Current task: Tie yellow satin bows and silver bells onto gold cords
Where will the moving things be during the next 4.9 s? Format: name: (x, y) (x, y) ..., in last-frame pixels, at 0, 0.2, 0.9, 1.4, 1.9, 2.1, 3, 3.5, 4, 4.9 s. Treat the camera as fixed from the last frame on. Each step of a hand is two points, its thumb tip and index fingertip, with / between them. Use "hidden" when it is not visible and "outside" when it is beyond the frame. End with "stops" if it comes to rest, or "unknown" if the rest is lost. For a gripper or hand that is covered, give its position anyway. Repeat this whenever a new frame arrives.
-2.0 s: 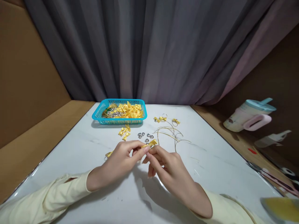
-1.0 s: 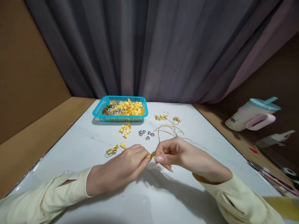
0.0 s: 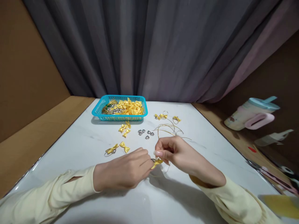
yellow satin bow with silver bell and gold cord: (156, 163) (155, 158) (151, 141) (149, 139) (149, 143) (149, 144) (151, 142) (150, 141) (150, 141) (157, 161)
left hand: (151, 168)/(146, 175) (150, 162)/(149, 170) (147, 143)/(146, 151) (147, 140)/(145, 149) (147, 144)/(145, 154) (147, 145)/(145, 155) (148, 137)/(139, 152) (148, 142)/(146, 151) (148, 142)/(145, 151) (154, 161)/(149, 171)
right hand: (155, 152)/(162, 159) (159, 147)/(167, 153) (159, 140)/(163, 149) (156, 158)/(148, 155) (145, 157)/(147, 161) (145, 158)/(149, 165) (148, 150)/(154, 166) (146, 152)/(153, 168) (146, 150)/(156, 161) (157, 143)/(162, 135)

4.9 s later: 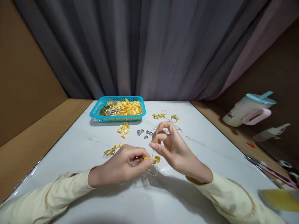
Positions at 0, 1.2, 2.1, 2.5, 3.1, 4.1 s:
yellow satin bow with silver bell and gold cord: (153, 160) (159, 192) (140, 140) (143, 144) (143, 143) (146, 152)
left hand: (150, 161)/(146, 170) (156, 199)/(151, 209) (139, 147)/(135, 153) (139, 150)/(134, 156) (140, 150)/(137, 156) (147, 145)/(136, 158)
right hand: (152, 142)/(158, 135) (176, 109)/(184, 120) (156, 151)/(151, 134) (142, 157)/(155, 165) (145, 153)/(158, 161) (150, 144)/(159, 157)

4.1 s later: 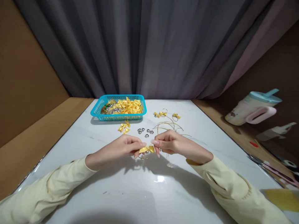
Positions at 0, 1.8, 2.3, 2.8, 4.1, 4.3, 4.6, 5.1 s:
yellow satin bow with silver bell and gold cord: (147, 150) (148, 160) (140, 155) (145, 149) (144, 150) (145, 151) (146, 153) (146, 154)
pink thread snips: (274, 172) hidden hidden hidden (154, 150) (154, 150) (158, 148) (165, 147)
left hand: (147, 143)/(137, 156) (151, 159)/(147, 164) (146, 151)/(143, 155) (145, 141)/(147, 147) (147, 142)/(148, 144) (148, 142)/(149, 144) (145, 140)/(146, 141) (129, 128)/(125, 132)

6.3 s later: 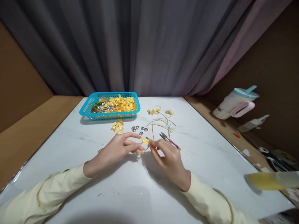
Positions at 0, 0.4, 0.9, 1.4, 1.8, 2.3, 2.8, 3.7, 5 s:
yellow satin bow with silver bell and gold cord: (145, 142) (142, 148) (141, 153) (145, 153) (142, 150) (152, 139) (149, 113) stops
thin gold cord: hidden hidden hidden hidden hidden hidden hidden (151, 140) (140, 154)
left hand: (142, 144)/(143, 138) (141, 138)/(143, 144) (144, 144)/(143, 150) (145, 155)/(145, 148) (141, 149)/(142, 144) (140, 145)/(144, 139) (131, 159)/(129, 160) (133, 160)/(138, 156) (144, 154)/(141, 165)
right hand: (152, 146)/(148, 148) (150, 152)/(144, 150) (151, 156)/(142, 151) (153, 148)/(148, 145) (154, 150)/(148, 152) (158, 131)/(156, 133) (143, 106)/(143, 104) (146, 134)/(151, 135) (145, 150)/(137, 132)

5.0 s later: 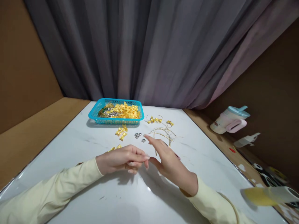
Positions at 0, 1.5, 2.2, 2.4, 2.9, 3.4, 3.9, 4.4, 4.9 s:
left hand: (150, 158)/(148, 168) (151, 156)/(147, 165) (144, 156)/(146, 159) (144, 154)/(145, 158) (148, 153)/(143, 162) (148, 152)/(143, 160) (145, 157)/(147, 150) (143, 162)/(147, 153) (143, 161)/(143, 162)
right hand: (150, 155)/(145, 138) (149, 157)/(146, 163) (149, 159)/(148, 168) (150, 159)/(144, 157) (151, 157)/(144, 158) (151, 157)/(142, 157) (150, 156)/(141, 158) (149, 159)/(142, 163) (149, 158)/(142, 159)

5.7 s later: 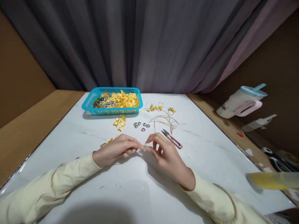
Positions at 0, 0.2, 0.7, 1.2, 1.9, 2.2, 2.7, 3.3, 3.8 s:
left hand: (145, 146)/(144, 152) (145, 147)/(141, 152) (144, 147)/(142, 153) (143, 149)/(135, 153) (143, 148)/(130, 150) (142, 148)/(130, 151) (143, 146)/(144, 151) (142, 149)/(144, 153) (138, 147)/(139, 151)
right hand: (151, 148)/(146, 146) (153, 146)/(149, 146) (150, 148)/(146, 149) (150, 149)/(144, 149) (151, 150)/(143, 152) (147, 150)/(144, 153) (154, 148)/(148, 150) (146, 153)/(144, 152) (149, 152)/(150, 158)

